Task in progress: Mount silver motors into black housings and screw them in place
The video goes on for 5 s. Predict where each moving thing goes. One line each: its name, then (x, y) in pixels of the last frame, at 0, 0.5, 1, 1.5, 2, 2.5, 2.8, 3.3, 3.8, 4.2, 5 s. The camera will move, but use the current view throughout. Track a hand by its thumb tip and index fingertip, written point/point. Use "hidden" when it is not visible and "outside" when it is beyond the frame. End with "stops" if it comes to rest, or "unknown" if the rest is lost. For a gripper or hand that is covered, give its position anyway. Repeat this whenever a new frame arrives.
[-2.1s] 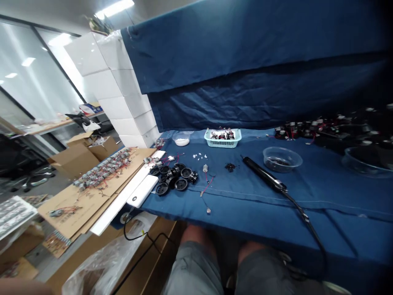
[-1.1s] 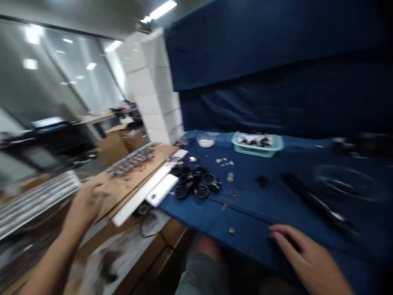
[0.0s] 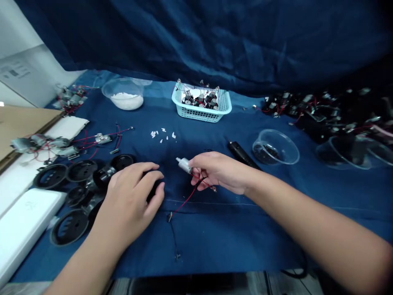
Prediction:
silver motor with red and black wires: (185, 166) (213, 194) (203, 198) (206, 199) (210, 199) (214, 200) (218, 209) (238, 193) (227, 192) (225, 193) (220, 203)
left hand: (162, 188)/(164, 181) (220, 195)/(210, 202) (205, 191)/(201, 203) (206, 196)/(200, 209) (206, 202)/(202, 211) (220, 200)/(209, 202) (223, 205)/(218, 208) (212, 193)/(216, 187) (209, 195)/(207, 195) (211, 201)/(209, 200) (207, 210)/(204, 208)
right hand: (187, 167)/(195, 176) (219, 198)/(207, 199) (180, 147)/(176, 143) (164, 145)/(167, 140) (193, 158)/(187, 155) (220, 200)/(210, 185) (226, 208)/(211, 195) (233, 191)/(238, 206) (219, 191)/(232, 205) (216, 194)/(226, 206) (209, 208)/(219, 211)

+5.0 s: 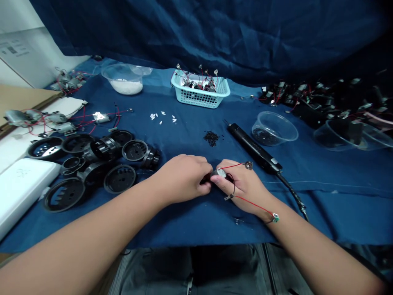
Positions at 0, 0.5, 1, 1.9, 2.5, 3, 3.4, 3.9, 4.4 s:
silver motor with red and black wires: (221, 173) (223, 176) (223, 175) (221, 175) (227, 172) (227, 175) (229, 172) (227, 159) (224, 164)
left hand: (208, 183)/(204, 182) (207, 184)/(201, 184) (204, 185)/(202, 185) (205, 185)/(202, 185) (210, 181)/(203, 184) (211, 182)/(204, 185) (211, 181)/(207, 184) (213, 156)/(216, 158) (222, 165)/(219, 166)
right hand: (209, 177)/(220, 183) (209, 177)/(225, 184) (208, 175)/(226, 184) (208, 175)/(224, 184) (212, 172)/(232, 184) (212, 174)/(233, 186) (215, 170)/(233, 186) (228, 153)/(226, 168) (228, 156)/(223, 174)

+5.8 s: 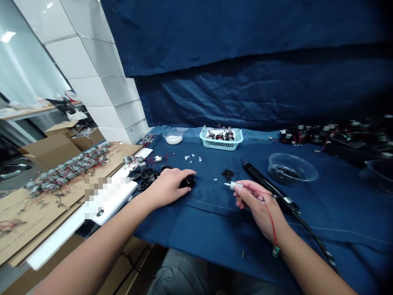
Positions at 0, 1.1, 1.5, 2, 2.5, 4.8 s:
silver motor with red and black wires: (236, 187) (240, 192) (232, 196) (230, 197) (229, 198) hidden
round black plastic housing: (189, 181) (218, 185) (216, 188) (218, 188) (219, 185) (233, 221)
left hand: (190, 188)/(196, 174) (227, 195)/(223, 177) (223, 195)/(224, 184) (214, 182)/(225, 186) (224, 185)/(227, 183) (254, 246)/(250, 222)
right hand: (234, 185)/(231, 186) (240, 188)/(233, 189) (228, 195)/(227, 194) (223, 198)/(226, 195) (222, 200)/(223, 194) unknown

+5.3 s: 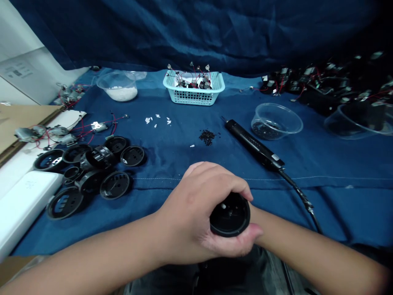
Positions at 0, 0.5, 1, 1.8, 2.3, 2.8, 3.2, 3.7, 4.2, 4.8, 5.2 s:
round black plastic housing: (230, 215) (219, 185) (196, 147) (226, 166) stops
black electric screwdriver: (254, 145) (254, 145) (254, 145) (255, 147) outside hidden outside outside (368, 128) (345, 136) (354, 135)
left hand: (264, 243)/(254, 206) (250, 229)/(228, 166) (236, 166)/(207, 154) (242, 145)/(253, 141) (377, 213)/(374, 186) (220, 118)/(216, 122) (198, 140)/(196, 138) (199, 131)/(198, 136) (217, 144)/(210, 135) (232, 165)/(240, 161) (238, 161)/(236, 154)

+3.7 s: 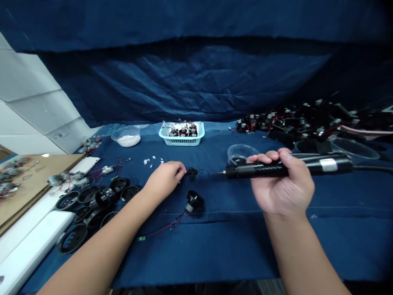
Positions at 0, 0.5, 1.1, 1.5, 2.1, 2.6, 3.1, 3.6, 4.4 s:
round black plastic housing: (195, 200) (195, 200) (195, 200) (195, 200) (195, 200) (195, 200) (194, 200) (200, 212) (201, 215)
black electric screwdriver: (287, 167) (276, 176) (264, 182) (267, 182) (266, 183) (265, 183) (269, 181) (263, 188) (252, 191)
left hand: (184, 172)/(184, 175) (191, 186)/(187, 178) (198, 203)/(200, 201) (202, 200)/(198, 195) (202, 201)/(196, 198) (204, 199)/(198, 198) (202, 200)/(190, 183) (203, 223)/(204, 205) (206, 224)/(206, 206)
right hand: (283, 153)/(285, 154) (278, 163)/(278, 163) (276, 168)/(274, 165) (275, 168)/(274, 165) (277, 167)/(276, 165) (275, 168)/(275, 165) (281, 166)/(281, 164) (271, 171)/(270, 169) (252, 177)/(260, 179)

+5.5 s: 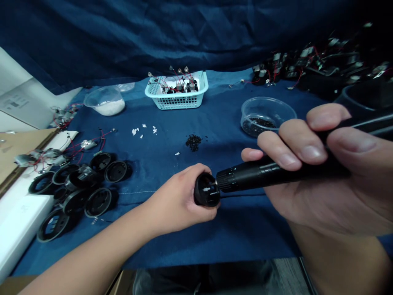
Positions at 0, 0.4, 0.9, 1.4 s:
round black plastic housing: (207, 190) (205, 189) (199, 176) (199, 176)
black electric screwdriver: (313, 161) (338, 153) (373, 127) (362, 127)
left hand: (215, 205)/(214, 186) (212, 202)/(209, 185) (184, 152)/(187, 152) (187, 148)/(189, 149)
right hand: (329, 132)/(330, 129) outside/(372, 113) outside/(383, 109) (372, 93)/(360, 105)

